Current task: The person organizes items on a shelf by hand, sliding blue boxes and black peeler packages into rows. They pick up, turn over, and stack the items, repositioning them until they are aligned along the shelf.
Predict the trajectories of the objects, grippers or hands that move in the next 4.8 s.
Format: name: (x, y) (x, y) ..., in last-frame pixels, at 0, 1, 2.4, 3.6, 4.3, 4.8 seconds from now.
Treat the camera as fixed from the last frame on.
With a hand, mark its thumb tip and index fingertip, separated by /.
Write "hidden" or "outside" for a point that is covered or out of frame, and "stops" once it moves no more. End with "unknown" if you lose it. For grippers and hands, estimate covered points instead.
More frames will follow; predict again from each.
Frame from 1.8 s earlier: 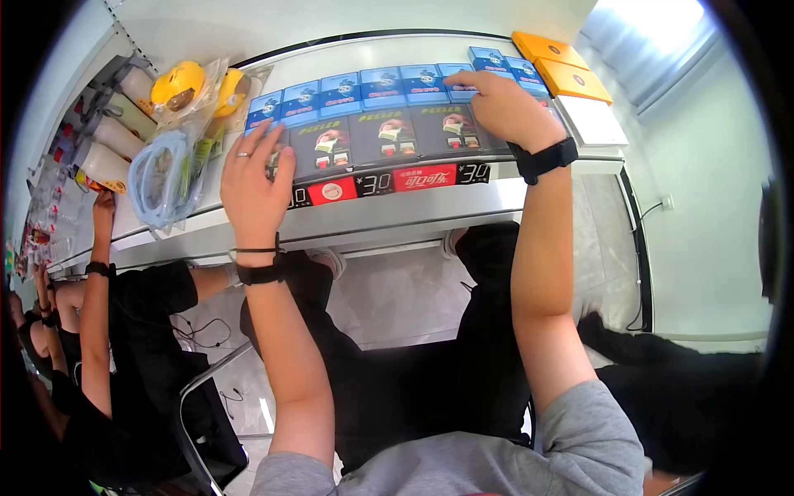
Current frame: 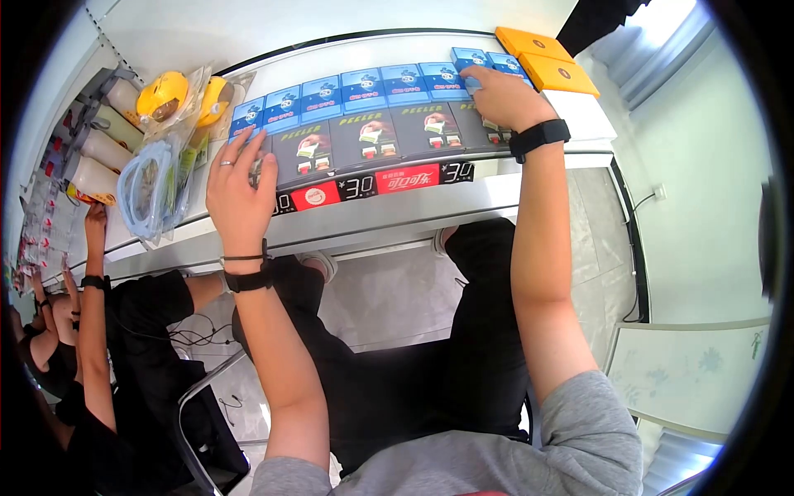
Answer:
small blue box: (470, 61) (473, 73) (478, 79) stops
right hand: (485, 89)/(469, 71) (500, 83)/(479, 72) (520, 87)/(508, 67) (532, 95)/(506, 80) (542, 102)/(522, 76) (510, 108)/(511, 88)

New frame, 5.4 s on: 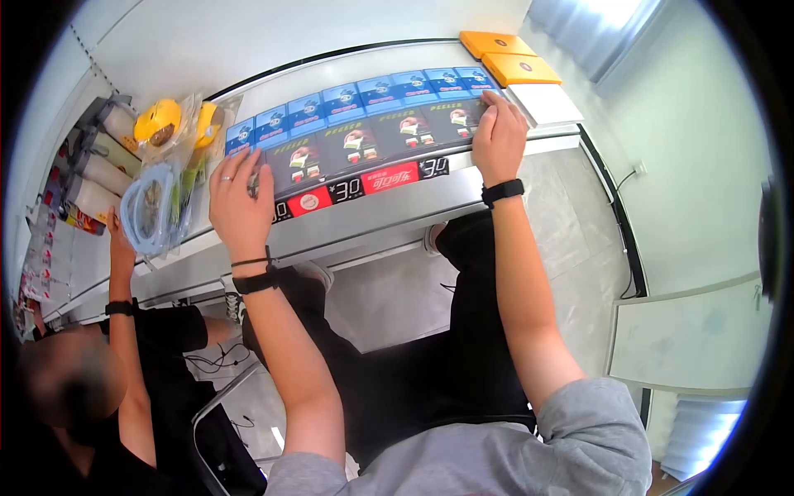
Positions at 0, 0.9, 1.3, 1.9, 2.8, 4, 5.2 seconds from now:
black peeler package: (253, 179) (253, 179) (251, 180) (251, 185) (341, 292) (307, 232) (307, 232)
black peeler package: (295, 162) (295, 162) (295, 162) (295, 162) (295, 162) (340, 249) (333, 223)
left hand: (263, 166)/(257, 150) (258, 169)/(250, 159) (260, 172)/(254, 160) (263, 171)/(255, 159) (319, 303)/(330, 277) outside outside
right hand: (490, 107)/(485, 95) (504, 119)/(505, 104) (500, 121)/(491, 114) (495, 117)/(488, 112) (494, 121)/(489, 114) (349, 240)/(340, 224) (349, 246)/(331, 229)

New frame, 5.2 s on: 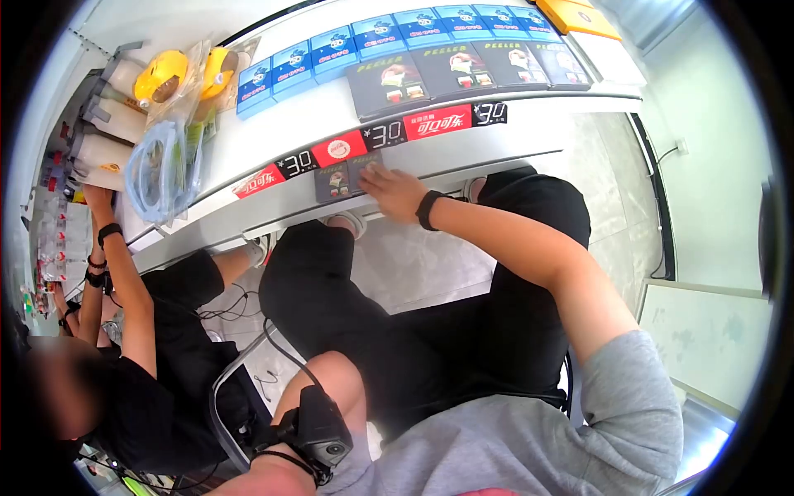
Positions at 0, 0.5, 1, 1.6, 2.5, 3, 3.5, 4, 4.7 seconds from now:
black peeler package: (387, 86) (387, 86) (387, 86) (387, 86) (347, 262) (375, 210) (391, 181) (402, 162) (401, 161)
right hand: (382, 196)/(363, 178) (363, 203)/(341, 185) (369, 199)/(347, 184) (351, 203)/(349, 190) (386, 250)/(373, 237) (419, 144)/(410, 136) unknown

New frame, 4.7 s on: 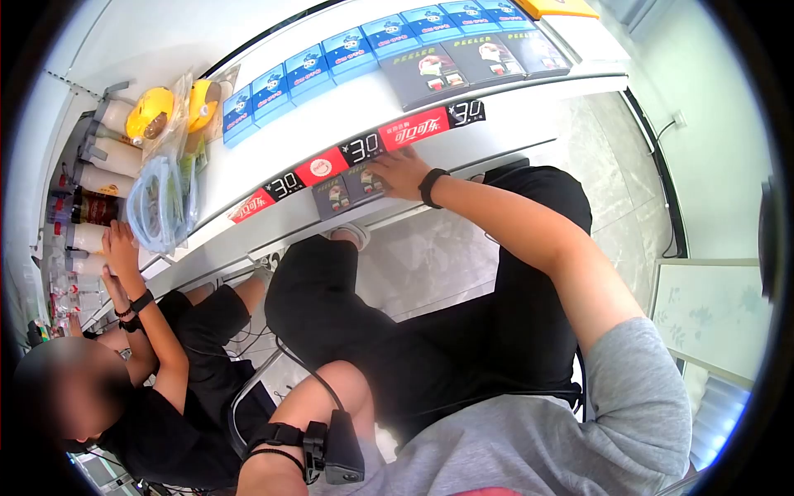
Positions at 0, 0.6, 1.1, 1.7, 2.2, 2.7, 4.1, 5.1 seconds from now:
black peeler package: (424, 76) (424, 76) (424, 76) (415, 73) (399, 222) (427, 152) (430, 159) (430, 159)
black peeler package: (486, 60) (486, 60) (486, 60) (486, 60) (486, 60) (486, 60) (463, 152) (458, 142)
left hand: outside outside outside (423, 237)/(428, 232) (362, 187)/(355, 185) (354, 166)/(346, 173) (362, 196)/(349, 169) (353, 190)/(349, 167)
right hand: (387, 189)/(367, 164) (388, 193)/(372, 158) (378, 225)/(357, 200) (414, 114)/(410, 84) (414, 220)/(409, 192) (431, 146)/(427, 133) (462, 151)/(459, 122) (463, 161)/(442, 129)

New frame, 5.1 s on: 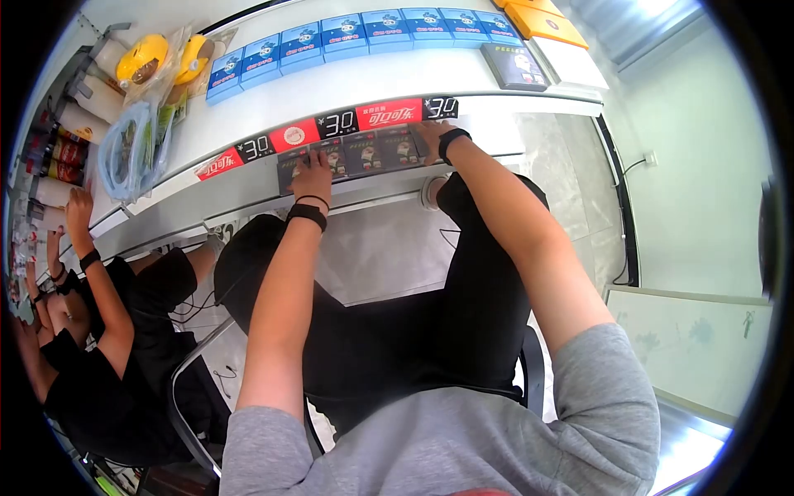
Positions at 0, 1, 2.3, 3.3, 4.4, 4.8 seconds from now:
black peeler package: (362, 154) (362, 154) (362, 154) (362, 154) (348, 150) (338, 151)
black peeler package: (515, 67) (510, 64) (458, 138) stops
left hand: (317, 172)/(318, 148) (317, 165)/(316, 155) (322, 170)/(318, 149) (322, 175)/(312, 140) (328, 177)/(300, 142) (348, 174)/(314, 137)
right hand: (429, 160)/(414, 126) (527, 101)/(508, 60) (455, 157)/(450, 137) (372, 190)/(373, 187) (354, 155)/(358, 129) (340, 154)/(351, 129)

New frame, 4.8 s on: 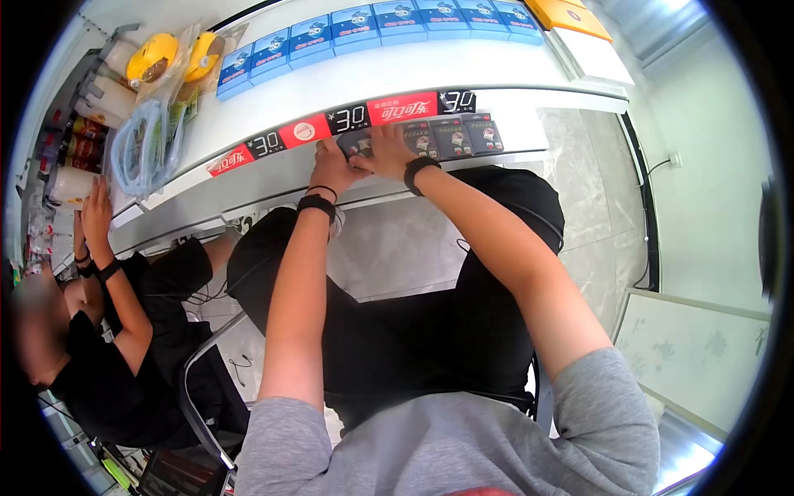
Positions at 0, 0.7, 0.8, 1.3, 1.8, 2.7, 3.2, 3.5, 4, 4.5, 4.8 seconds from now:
black peeler package: (419, 139) (416, 137) (419, 134) (446, 136) (445, 138) (455, 128) (477, 126) (478, 126) (463, 134) (404, 133) (397, 131)
left hand: (367, 168)/(331, 130) (363, 167)/(331, 138) (359, 168)/(331, 139) (356, 172)/(331, 142) (357, 172)/(331, 141) (357, 173)/(331, 140) (359, 172)/(332, 138) (369, 150)/(330, 143) (374, 154)/(339, 156) (356, 154)/(332, 137) (352, 143)/(328, 129)
right hand: (358, 148)/(369, 123) (412, 144)/(406, 128) (414, 139)/(407, 122) (454, 152)/(446, 130) (457, 154)/(434, 119) (457, 142)/(454, 121) (480, 142)/(474, 115) (467, 125)/(476, 105) (440, 128)/(444, 121) (413, 134)/(406, 123) (392, 126)/(391, 109)

